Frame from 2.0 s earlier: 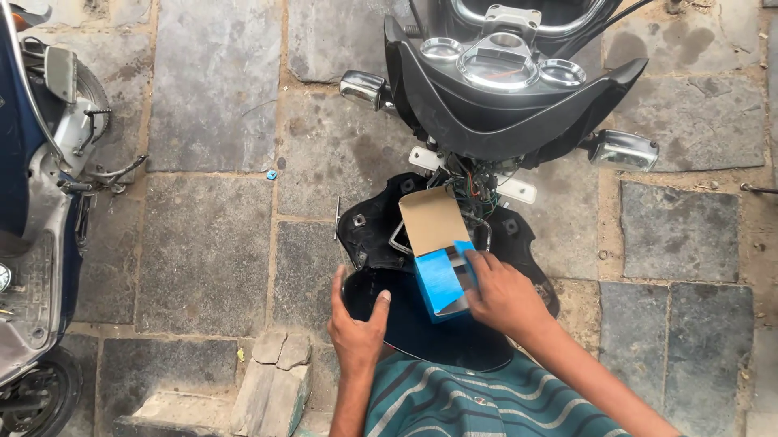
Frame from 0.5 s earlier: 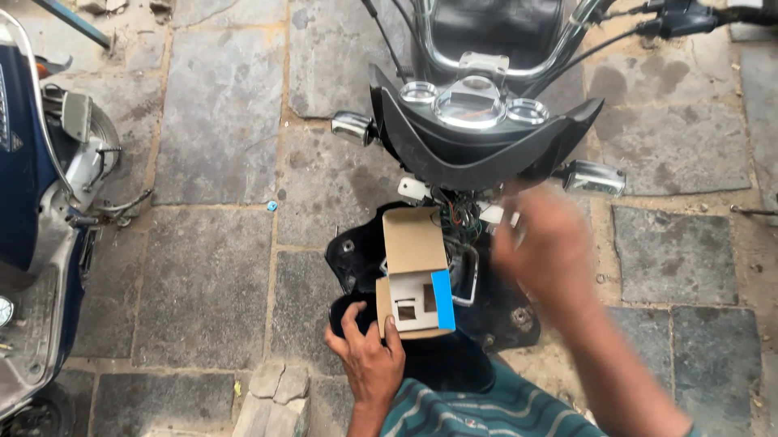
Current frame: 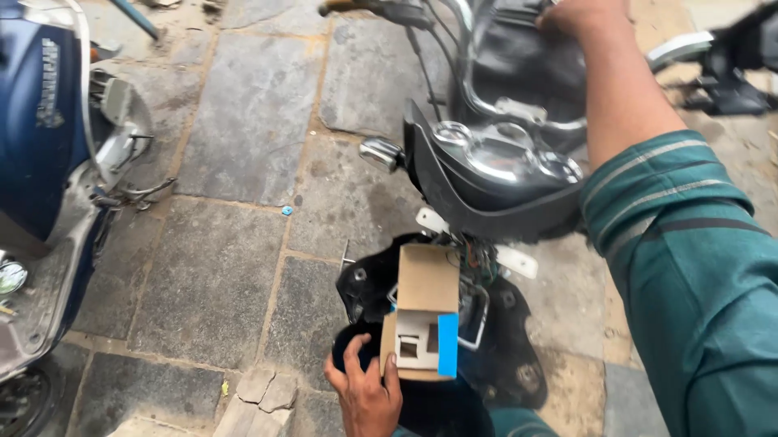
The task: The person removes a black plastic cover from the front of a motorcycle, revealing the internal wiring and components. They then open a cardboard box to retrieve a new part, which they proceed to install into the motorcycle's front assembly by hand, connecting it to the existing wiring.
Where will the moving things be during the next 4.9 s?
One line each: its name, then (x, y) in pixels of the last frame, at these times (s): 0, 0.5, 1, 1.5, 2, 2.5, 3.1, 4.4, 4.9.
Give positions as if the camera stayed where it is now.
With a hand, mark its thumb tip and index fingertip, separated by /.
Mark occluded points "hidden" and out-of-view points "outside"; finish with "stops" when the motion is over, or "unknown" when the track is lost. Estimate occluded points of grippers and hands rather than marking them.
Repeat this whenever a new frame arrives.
blue cardboard box: (422, 328) (424, 323) (419, 320) (420, 324) (421, 324) (422, 326) (418, 326) (403, 318) (416, 333)
headlight bulb with round black holder: hidden hidden (423, 340) (404, 346) (396, 354) (395, 356) (395, 356) (395, 356) hidden
left hand: (392, 358)/(383, 357) (393, 349)/(383, 347) (388, 352)/(382, 346) (388, 353)/(384, 347) (389, 353)/(383, 353) (390, 354)/(383, 354) (389, 355)/(384, 353) (376, 344)/(377, 342) (373, 358)/(381, 361)
right hand: (539, 28)/(564, 9) (568, 179)/(562, 139) (415, 348)/(427, 325) (420, 350)/(425, 324) (413, 345)/(417, 329) (445, 334)/(452, 320) (449, 322)/(451, 316) (424, 327)/(431, 316) (426, 344)/(425, 324)

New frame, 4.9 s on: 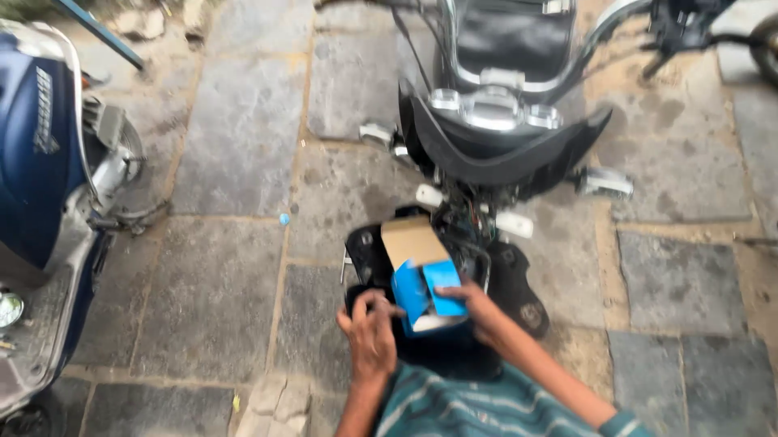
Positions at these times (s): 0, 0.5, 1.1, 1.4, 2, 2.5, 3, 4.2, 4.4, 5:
blue cardboard box: (425, 285) (416, 275) (431, 288) (423, 286) (421, 283) (421, 286) (420, 284) (559, 43) (533, 33) (483, 15)
black plastic headlight cover: (456, 291) (455, 284) (434, 267) (435, 269) (435, 269) (437, 268) (435, 268) (427, 269) (424, 276) (421, 274)
left hand: (387, 305)/(395, 311) (409, 295)/(381, 286) (391, 283)/(387, 296) (376, 273)/(382, 292) (374, 271)/(387, 296) (372, 273)/(387, 295) (373, 273)/(389, 292) (390, 293)/(382, 287) (389, 297)/(379, 289) (373, 303)/(365, 286)
right hand: (436, 291)/(433, 278) (427, 291)/(437, 242) (498, 221)/(434, 251) (448, 318)/(427, 258) (437, 310)/(428, 260) (434, 302)/(424, 255) (436, 299)/(421, 260) (563, 79)/(622, 2) unknown

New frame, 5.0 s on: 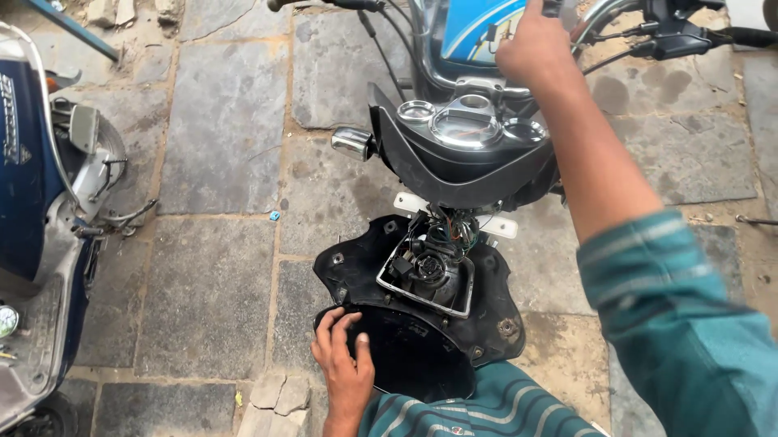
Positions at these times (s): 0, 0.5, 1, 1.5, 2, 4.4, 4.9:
blue cardboard box: (484, 29) (502, 43) stops
left hand: (367, 338)/(359, 319) (341, 337)/(310, 334) (343, 333)/(326, 319) (345, 336)/(333, 315) (339, 334)/(329, 314) unknown
right hand: (507, 44)/(540, 3) (553, 296)/(576, 275) (512, 337)/(537, 309) (508, 340)/(534, 308) (520, 339)/(555, 310) outside unknown

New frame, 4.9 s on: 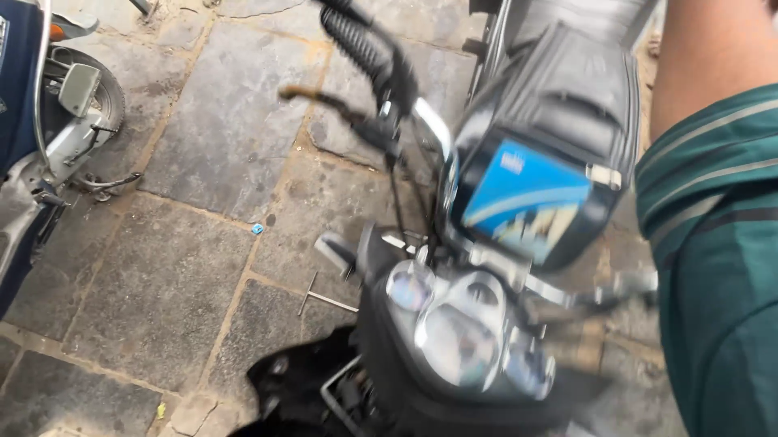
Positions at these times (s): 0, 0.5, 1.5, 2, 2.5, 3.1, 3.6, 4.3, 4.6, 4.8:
black plastic headlight cover: hidden (403, 430) outside outside stops

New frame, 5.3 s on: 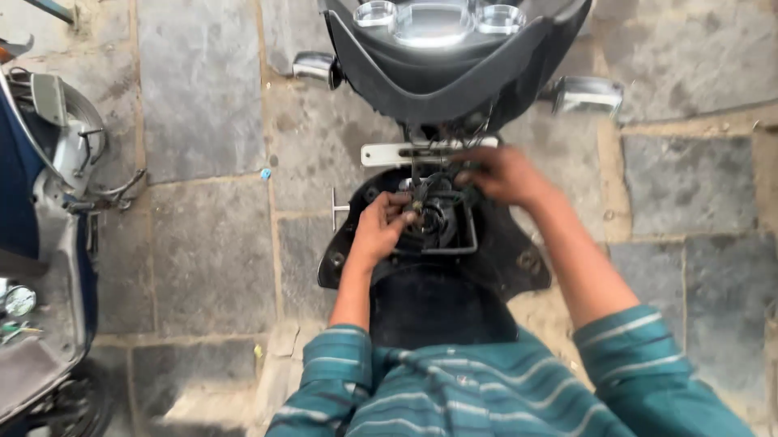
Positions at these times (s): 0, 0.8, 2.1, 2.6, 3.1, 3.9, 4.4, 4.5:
round black rubber boot: (462, 182) (482, 225) (453, 243) (449, 236) (440, 235) (451, 240) stops
black connector with short cable: (416, 209) (432, 227) (457, 244) (457, 238) (468, 234) (479, 225) (502, 220) (510, 217)
left hand: (411, 223)/(406, 209) (432, 242)/(428, 218) (444, 252)/(444, 220) (445, 241)/(436, 217) (438, 244)/(426, 209) (471, 256)/(455, 212) (466, 266)/(464, 225) (466, 260)/(460, 221)
right hand: (471, 190)/(461, 173) (503, 212)/(490, 191) (468, 288)/(460, 276) (458, 254)/(468, 234) (464, 245)/(474, 231) (486, 232)/(484, 219) (515, 221)/(508, 211) (519, 218)/(512, 207)

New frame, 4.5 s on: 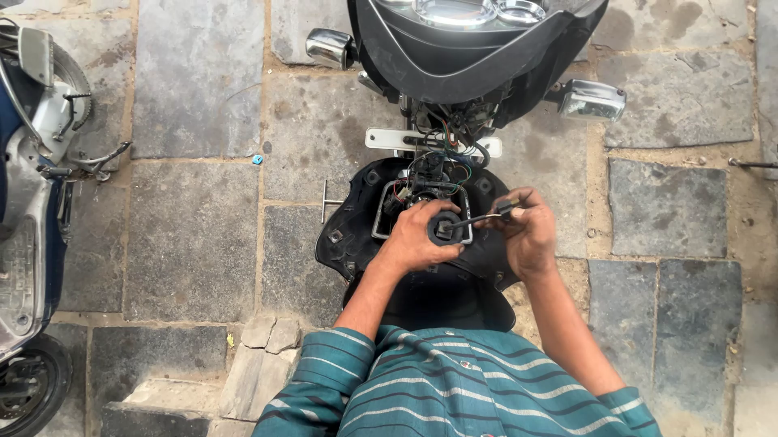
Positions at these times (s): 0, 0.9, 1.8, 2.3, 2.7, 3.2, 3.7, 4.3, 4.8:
round black rubber boot: (445, 228) (454, 232) (451, 225) (452, 226) (445, 238) (429, 225) (422, 214) (421, 214) (420, 207)
black connector with short cable: (504, 209) hidden hidden hidden hidden (453, 235) (446, 230) hidden hidden
left hand: (458, 248)/(454, 209) (463, 251)/(464, 208) (448, 225)/(450, 211) (444, 229)/(451, 209) (453, 256)/(456, 215) (426, 240)/(426, 199) (420, 213)/(413, 192) (419, 221)/(401, 204) (412, 209)/(397, 196)
right hand: (514, 209)/(508, 198) (473, 238)/(479, 230) (455, 243)/(460, 237) (455, 233)/(463, 232) (453, 238)/(459, 233) (462, 239)/(470, 239) (456, 232)/(471, 232) (434, 223)/(438, 203) (432, 207)/(437, 193)

